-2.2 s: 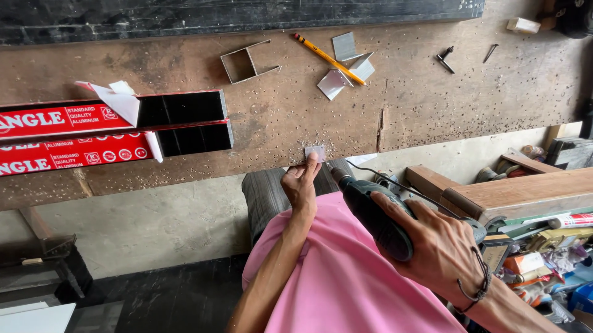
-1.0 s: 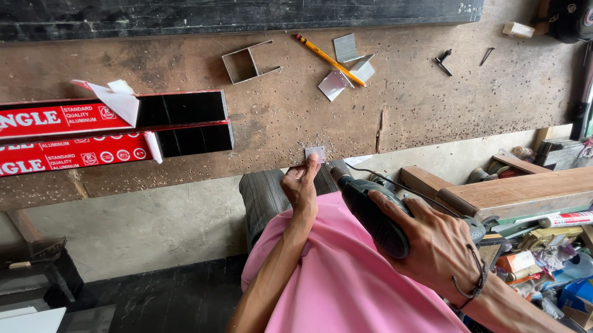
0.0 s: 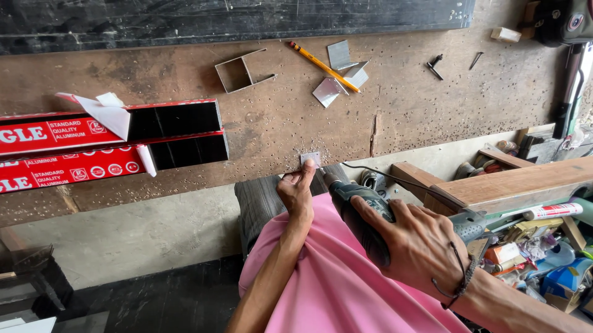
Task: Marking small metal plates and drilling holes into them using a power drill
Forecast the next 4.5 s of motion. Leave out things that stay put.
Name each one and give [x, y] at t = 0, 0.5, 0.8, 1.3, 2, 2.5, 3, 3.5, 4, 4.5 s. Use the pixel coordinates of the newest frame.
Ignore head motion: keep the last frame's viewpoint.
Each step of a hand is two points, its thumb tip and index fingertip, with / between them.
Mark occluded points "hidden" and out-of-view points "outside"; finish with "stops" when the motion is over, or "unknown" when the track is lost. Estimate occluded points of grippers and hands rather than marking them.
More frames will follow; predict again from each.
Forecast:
dark green power drill: [361, 216] [388, 226] [415, 222] [412, 232] [365, 226] [361, 226] [359, 225] [357, 226] [349, 226] [344, 226]
left hand: [311, 159]/[310, 185] [312, 161]/[314, 182] [325, 165]/[319, 172] [314, 165]/[313, 173] [316, 172]/[315, 170] [317, 178]/[316, 167] [321, 171]/[316, 163] [317, 177]/[317, 168] [323, 167]/[316, 164] [320, 165]/[318, 166]
right hand: [370, 241]/[355, 198] [404, 256]/[390, 202] [419, 254]/[424, 200] [411, 262]/[421, 209] [372, 249]/[370, 206] [366, 251]/[364, 205] [364, 251]/[363, 204] [362, 252]/[362, 206] [357, 253]/[352, 204] [362, 254]/[339, 206]

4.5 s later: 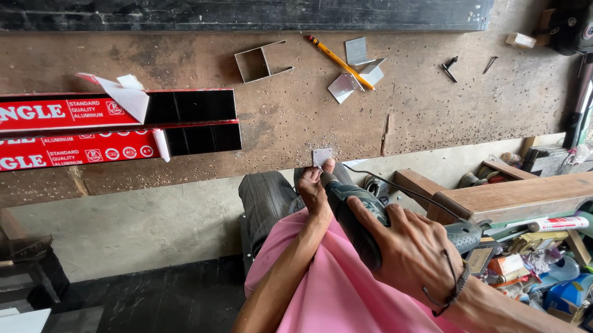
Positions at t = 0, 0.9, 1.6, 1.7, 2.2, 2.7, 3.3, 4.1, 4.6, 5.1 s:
dark green power drill: [356, 219] [417, 232] [474, 194] [469, 201] [421, 217] [391, 217] [385, 217] [373, 211] stops
small aluminum angle plate: [322, 157] [323, 156] [300, 179] [305, 174] [325, 154] stops
left hand: [330, 161]/[328, 163] [332, 161]/[324, 177] [313, 186]/[289, 177] [314, 180]/[292, 175] [332, 157]/[336, 162] [328, 155]/[335, 162] [328, 156]/[332, 161] [326, 158]/[334, 169] [327, 159]/[332, 174] [325, 159]/[333, 175]
right hand: [373, 249]/[353, 198] [426, 269]/[425, 212] [447, 235]/[487, 199] [453, 243]/[485, 202] [427, 251]/[428, 197] [394, 250]/[397, 195] [388, 250]/[390, 194] [377, 244]/[375, 185] [376, 249]/[374, 189] [376, 246]/[369, 188]

